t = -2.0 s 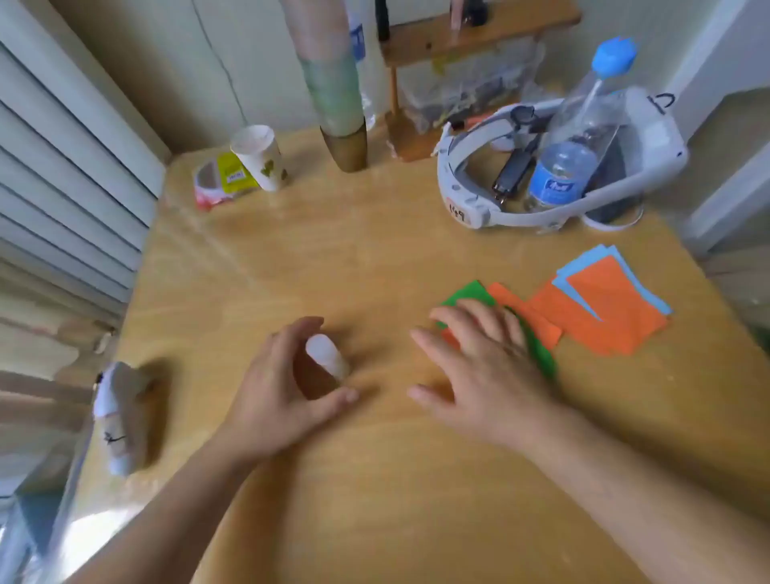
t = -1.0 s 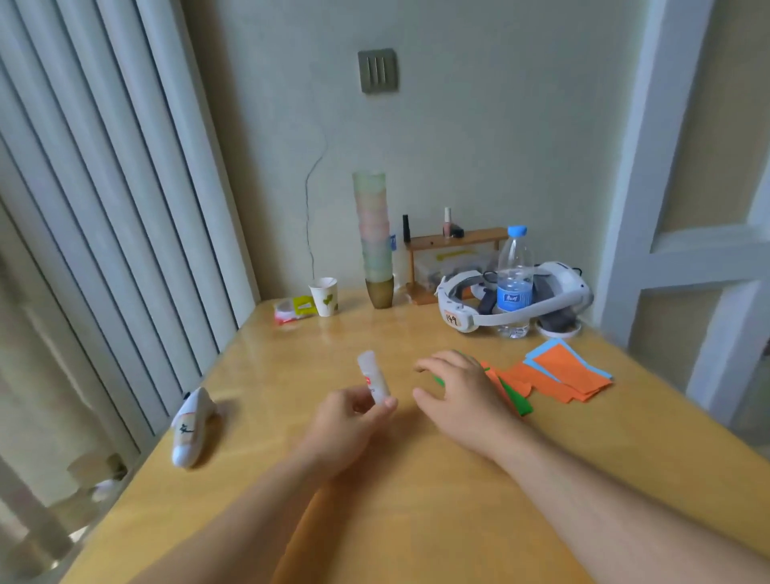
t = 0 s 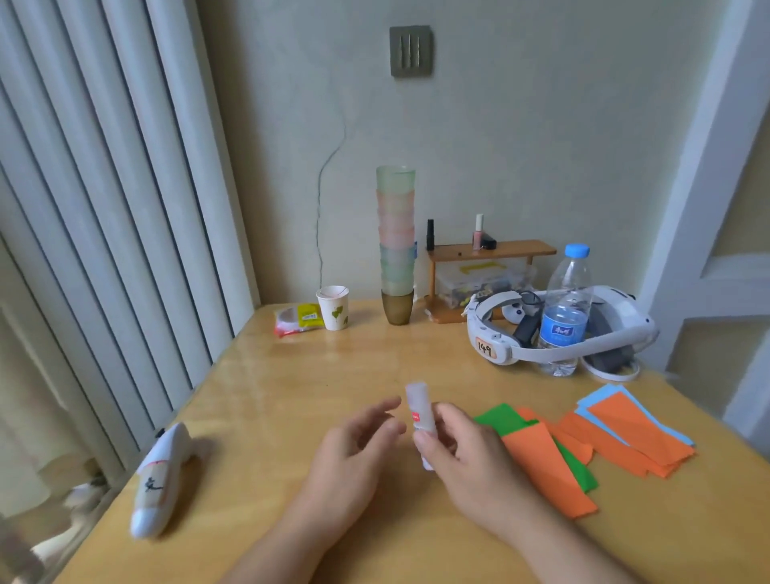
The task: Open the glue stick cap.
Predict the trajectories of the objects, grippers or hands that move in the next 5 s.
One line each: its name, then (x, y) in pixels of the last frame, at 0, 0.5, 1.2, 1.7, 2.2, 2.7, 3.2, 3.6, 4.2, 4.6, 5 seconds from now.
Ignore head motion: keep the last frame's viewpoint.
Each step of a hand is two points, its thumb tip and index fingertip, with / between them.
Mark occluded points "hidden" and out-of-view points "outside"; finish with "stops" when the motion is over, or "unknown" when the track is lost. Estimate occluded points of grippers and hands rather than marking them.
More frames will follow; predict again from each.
white glue stick: (423, 424) (413, 441) (412, 431) (429, 417) (416, 427) (393, 405) (388, 413) (391, 410) (389, 412) (389, 412) (438, 394)
translucent glue stick cap: (416, 394) (389, 403) (344, 418) (319, 426) stops
left hand: (396, 421)/(406, 404) (387, 400)/(408, 401) (316, 374)/(328, 386) (326, 420)/(315, 427) (424, 407)/(431, 414) (383, 395)/(399, 381) (392, 392)/(402, 395) (390, 395)/(400, 384) (394, 395)/(402, 387) (391, 397)/(402, 388) (444, 420)/(428, 382)
right hand: (417, 432)/(421, 441) (415, 420)/(398, 451) (401, 436)/(409, 438) (430, 419)/(423, 430) (404, 440)/(421, 431) (420, 423)/(414, 427) (399, 443)/(406, 447) (426, 406)/(400, 450) (416, 416)/(403, 456) (420, 421)/(402, 448) (451, 393)/(440, 393)

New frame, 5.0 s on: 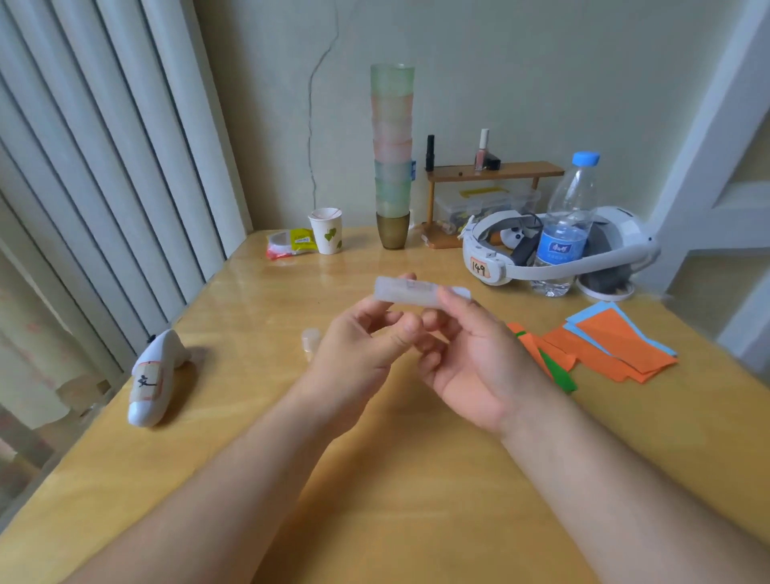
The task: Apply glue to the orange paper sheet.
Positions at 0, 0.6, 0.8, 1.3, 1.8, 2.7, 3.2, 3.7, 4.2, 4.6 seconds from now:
white glue stick: (421, 294) (592, 283) (593, 282) (528, 293) (488, 302) (433, 342) (413, 369) (403, 376) (413, 371) (421, 377)
orange paper sheet: (533, 353) (529, 376) (517, 371) (400, 398) (399, 370) (423, 451) stops
left hand: (425, 316)/(413, 288) (524, 378)/(492, 337) (508, 366)/(495, 331) (390, 369)/(401, 347) (386, 370)/(395, 372) (401, 424)/(364, 389) (396, 433)/(361, 388) stops
right hand: (434, 292)/(424, 295) (595, 254)/(596, 278) (592, 270)/(599, 280) (558, 257)/(516, 280) (528, 262)/(476, 297) (407, 333)/(421, 346) (379, 372)/(405, 374) (372, 386)/(399, 382) (378, 377)/(408, 377) (390, 386)/(416, 384)

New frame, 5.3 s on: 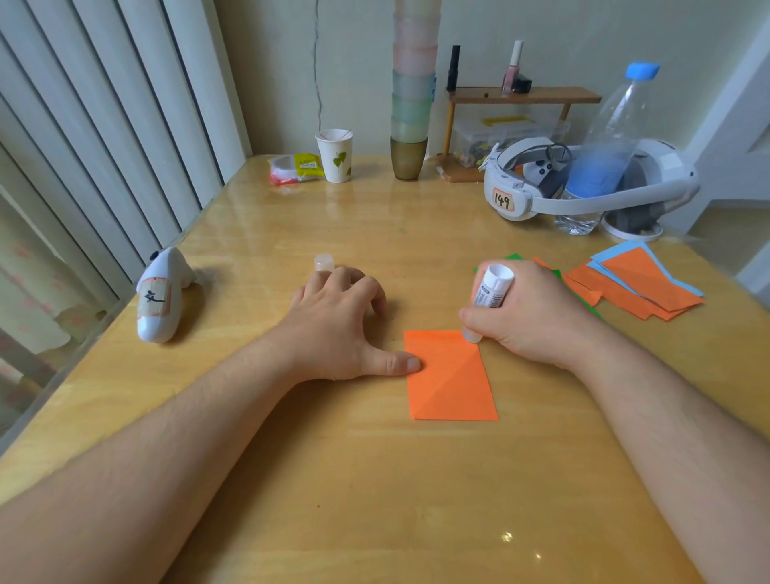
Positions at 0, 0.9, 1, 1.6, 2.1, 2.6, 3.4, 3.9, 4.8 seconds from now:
white glue stick: (487, 301) (489, 294) (492, 286) (428, 303) (473, 304) (489, 280) (452, 309) (480, 309) (435, 313)
right hand: (462, 318)/(481, 313) (466, 309)/(484, 304) (467, 298)/(486, 296) (393, 313)/(426, 312) (445, 317)/(468, 315) (455, 278)/(481, 290) (424, 323)/(449, 316) (461, 329)/(476, 325) (407, 327)/(431, 318)

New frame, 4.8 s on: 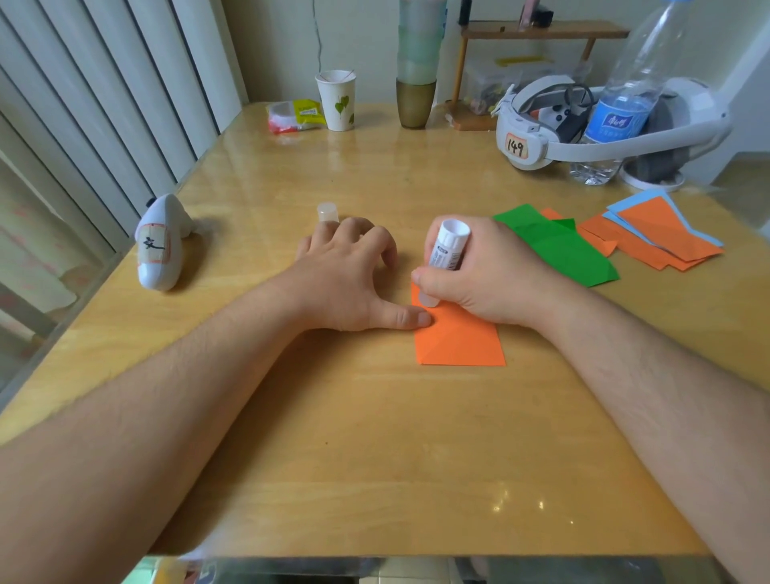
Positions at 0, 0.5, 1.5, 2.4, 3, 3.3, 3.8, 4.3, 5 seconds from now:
white glue stick: (443, 260) (492, 265) (491, 252) (495, 255) (532, 238) (499, 255) (513, 269) (440, 252) (478, 271)
left hand: (429, 321)/(392, 267) (430, 320)/(393, 267) (429, 320)/(394, 267) (430, 320)/(393, 270) (429, 319)/(394, 268) (428, 327)/(396, 270) (428, 328)/(395, 270) (427, 334)/(394, 268) (426, 338)/(395, 270)
right hand: (414, 274)/(439, 266) (464, 287)/(481, 272) (464, 271)/(485, 262) (465, 266)/(487, 264) (493, 239)/(520, 251) (467, 263)/(490, 262) (471, 275)/(499, 276) (404, 261)/(441, 256) (446, 285)/(475, 277)

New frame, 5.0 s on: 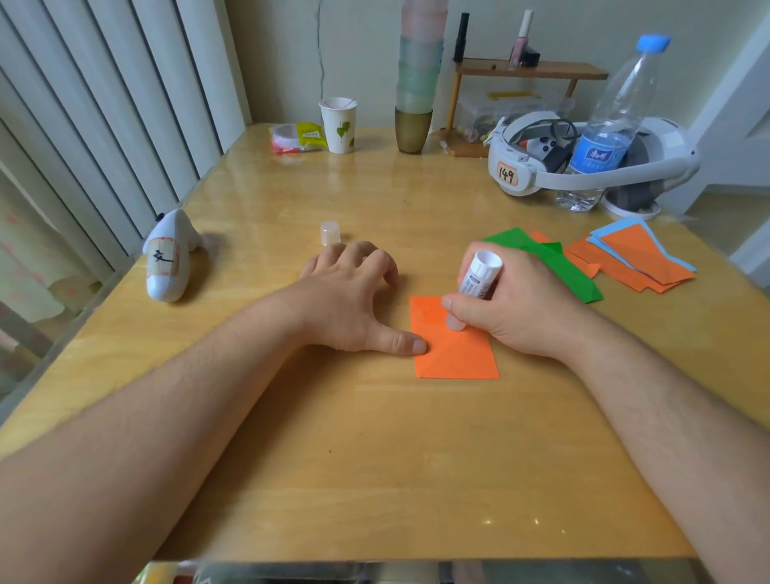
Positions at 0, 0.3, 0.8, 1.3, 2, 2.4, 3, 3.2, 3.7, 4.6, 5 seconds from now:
white glue stick: (473, 289) (491, 285) (451, 281) (443, 291) (496, 291) (463, 279) (446, 297) (467, 300) (492, 297) (456, 302) (485, 305)
left hand: (425, 351)/(394, 287) (424, 350)/(395, 288) (424, 349)/(395, 284) (424, 350)/(397, 287) (425, 351)/(411, 287) stops
right hand: (443, 302)/(470, 295) (468, 295)/(489, 292) (418, 275)/(448, 283) (411, 300)/(443, 294) (472, 300)/(491, 296) (434, 280)/(455, 277) (416, 305)/(442, 299) (438, 310)/(465, 304) (464, 309)/(488, 302) (428, 298)/(435, 301) (456, 310)/(464, 312)

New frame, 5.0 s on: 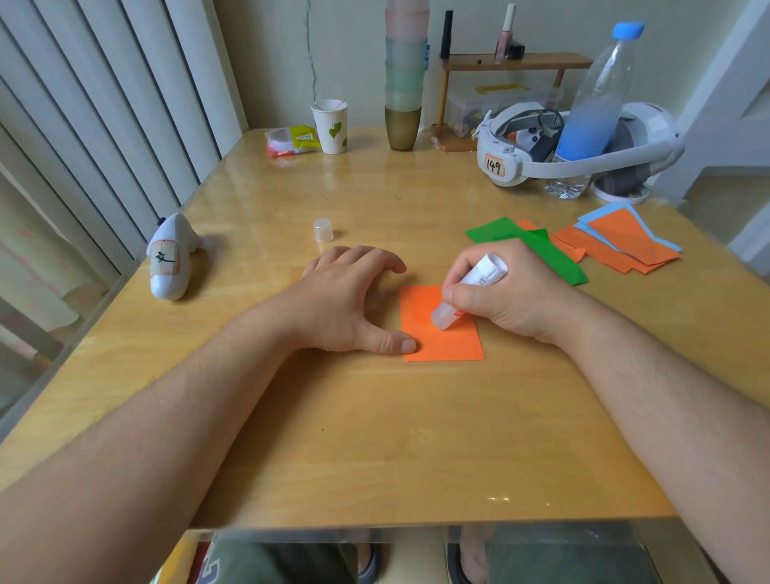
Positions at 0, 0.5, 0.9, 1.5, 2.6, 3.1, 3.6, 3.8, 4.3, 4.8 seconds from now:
white glue stick: (469, 290) (495, 285) (459, 286) (462, 296) (446, 294) (449, 298) (490, 293) (496, 292) (450, 295) (459, 301)
right hand: (441, 296)/(449, 297) (472, 294)/(475, 297) (434, 290)/(433, 287) (434, 311)/(442, 303) (419, 298)/(423, 297) (420, 313)/(428, 302) (468, 307)/(472, 303) (475, 302)/(480, 303) (424, 305)/(431, 298) (434, 317)/(446, 306)

